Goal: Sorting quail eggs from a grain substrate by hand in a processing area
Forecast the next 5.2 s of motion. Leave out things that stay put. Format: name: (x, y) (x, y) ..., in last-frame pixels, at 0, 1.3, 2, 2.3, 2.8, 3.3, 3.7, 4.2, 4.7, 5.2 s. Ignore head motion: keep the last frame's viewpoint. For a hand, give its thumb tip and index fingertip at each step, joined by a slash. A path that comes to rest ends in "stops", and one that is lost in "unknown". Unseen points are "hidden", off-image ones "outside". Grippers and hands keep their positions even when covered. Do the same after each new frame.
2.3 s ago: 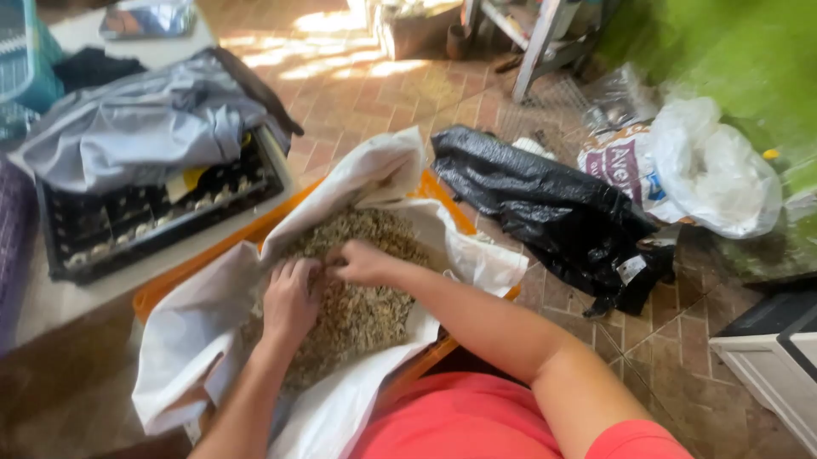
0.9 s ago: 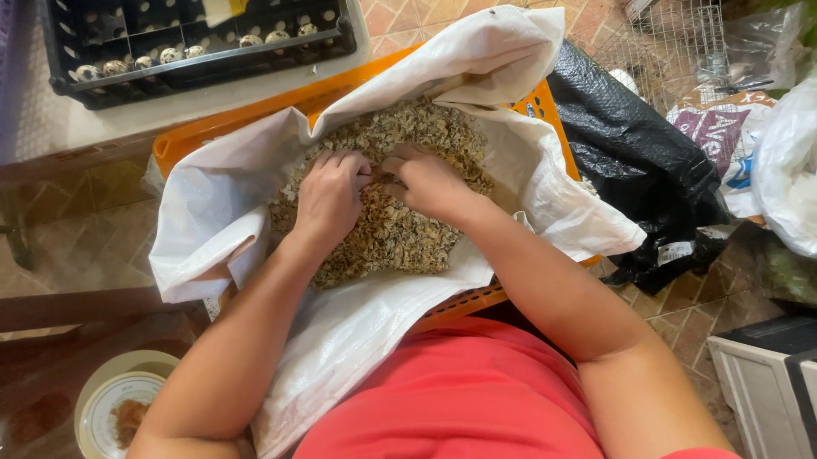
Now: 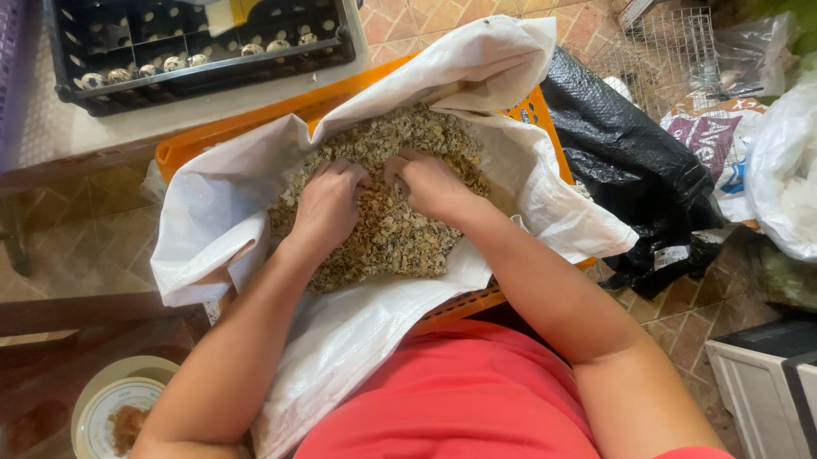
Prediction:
left hand: (359, 187)/(364, 186) (365, 187)/(364, 188) (363, 195)/(363, 185) (361, 182)/(359, 177) (371, 185)/(361, 179) (356, 187)/(358, 185) (352, 183)/(354, 181) (364, 183)/(352, 187) stops
right hand: (399, 183)/(390, 182) (383, 178)/(393, 184) (403, 184)/(395, 167) (392, 162)/(395, 150) (393, 166)/(394, 160) (407, 164)/(398, 164) (414, 163)/(401, 163) (405, 177)/(400, 163) (408, 156)/(405, 150) (407, 158)/(403, 153)

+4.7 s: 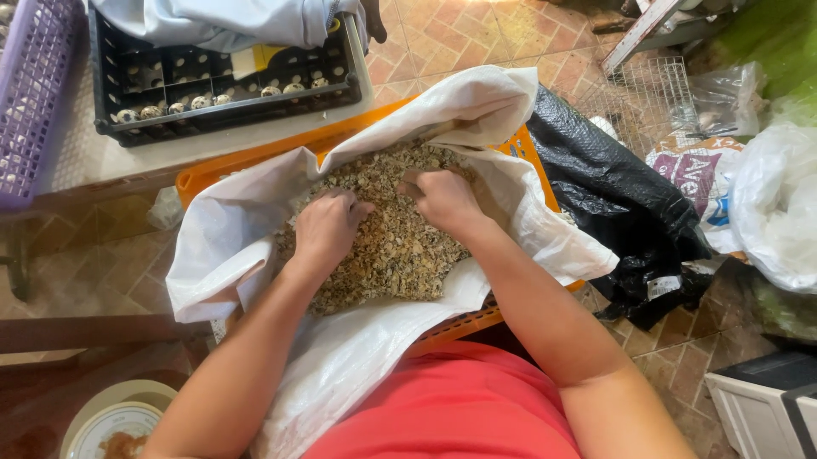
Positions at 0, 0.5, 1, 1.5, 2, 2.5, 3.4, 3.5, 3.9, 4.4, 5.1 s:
left hand: (367, 208)/(352, 217) (367, 206)/(353, 217) (366, 218)/(360, 191) (372, 210)/(363, 208) (361, 235)/(375, 210) (366, 218)/(357, 200) (353, 224)/(359, 200) (356, 222)/(360, 201) (349, 215)/(362, 198) (360, 220)/(357, 202) (357, 223)/(358, 202)
right hand: (409, 186)/(405, 181) (407, 188)/(404, 183) (411, 212)/(404, 183) (406, 183)/(401, 186) (409, 224)/(392, 198) (411, 189)/(406, 171) (406, 205)/(398, 186) (403, 199)/(398, 181) (417, 195)/(391, 174) (391, 176)/(425, 214) (415, 206)/(402, 182)

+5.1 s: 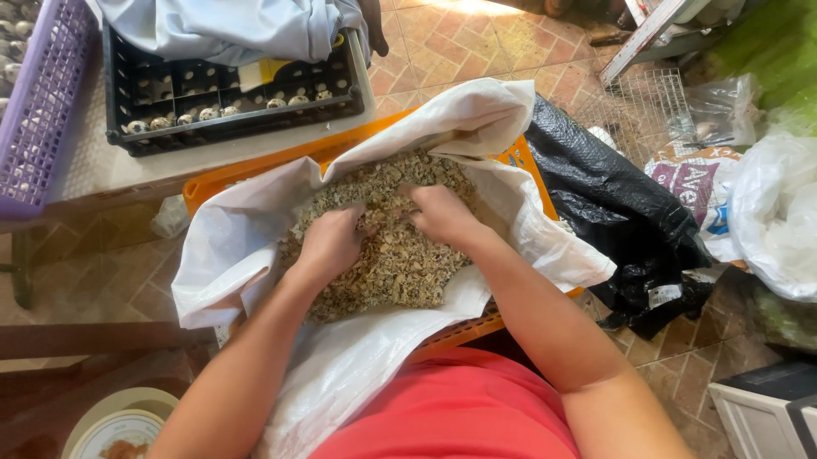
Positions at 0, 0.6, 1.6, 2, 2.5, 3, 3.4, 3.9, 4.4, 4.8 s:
left hand: (358, 232)/(360, 211) (355, 221)/(365, 211) (358, 245)/(369, 220) (360, 233)/(365, 211) (378, 213)/(354, 245) (371, 271)/(375, 211) (351, 240)/(362, 215) (358, 227)/(364, 205) (362, 227)/(362, 202) (357, 232)/(359, 215)
right hand: (416, 215)/(403, 192) (416, 203)/(404, 183) (419, 238)/(391, 210) (426, 216)/(399, 191) (397, 199)/(423, 220) (404, 278)/(384, 209) (409, 217)/(398, 193) (394, 202)/(395, 189) (393, 204)/(391, 199) (390, 243)/(384, 211)

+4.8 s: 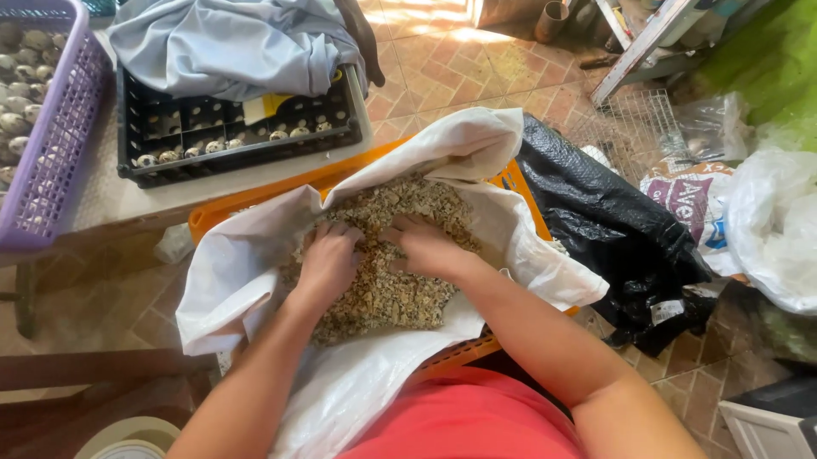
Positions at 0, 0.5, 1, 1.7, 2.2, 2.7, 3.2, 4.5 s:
right hand: (389, 266)/(383, 234) (397, 230)/(384, 222) (377, 240)/(376, 228) (386, 222)/(381, 216) (400, 231)/(391, 227) (396, 233)/(385, 218) (431, 214)/(418, 177) (402, 198)/(403, 197)

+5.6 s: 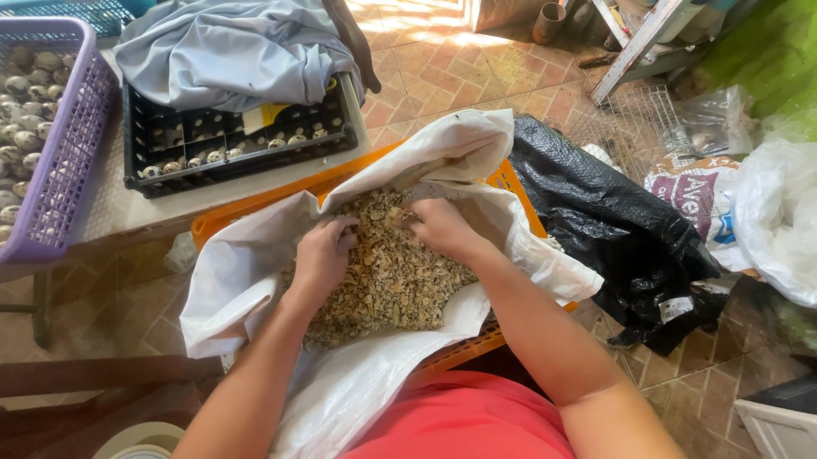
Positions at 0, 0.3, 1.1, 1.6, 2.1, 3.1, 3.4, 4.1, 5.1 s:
left hand: (350, 236)/(352, 219) (357, 233)/(356, 223) (355, 236)/(356, 224) (382, 258)/(382, 234) (377, 262)/(377, 254) (377, 262)/(378, 244) (368, 253)/(368, 249) (365, 252)/(364, 247) (362, 246)/(366, 244)
right hand: (403, 223)/(400, 219) (401, 219)/(405, 208) (402, 218)/(407, 213) (407, 242)/(401, 229) (392, 237)/(390, 233) (396, 239)/(393, 228) (396, 221)/(397, 217) (403, 236)/(397, 226) (395, 249)/(394, 224)

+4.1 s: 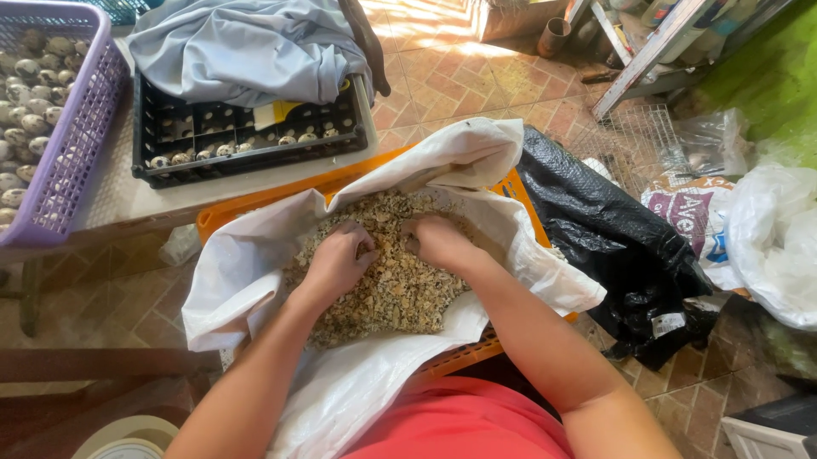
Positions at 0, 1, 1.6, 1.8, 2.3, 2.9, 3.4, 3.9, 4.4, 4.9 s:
right hand: (407, 239)/(401, 229) (399, 251)/(399, 227) (398, 222)/(406, 230) (409, 270)/(402, 237) (400, 217)/(407, 218) (395, 255)/(398, 235) (398, 262)/(400, 231) (411, 257)/(404, 234) (394, 230)/(401, 224) (408, 243)/(403, 229)

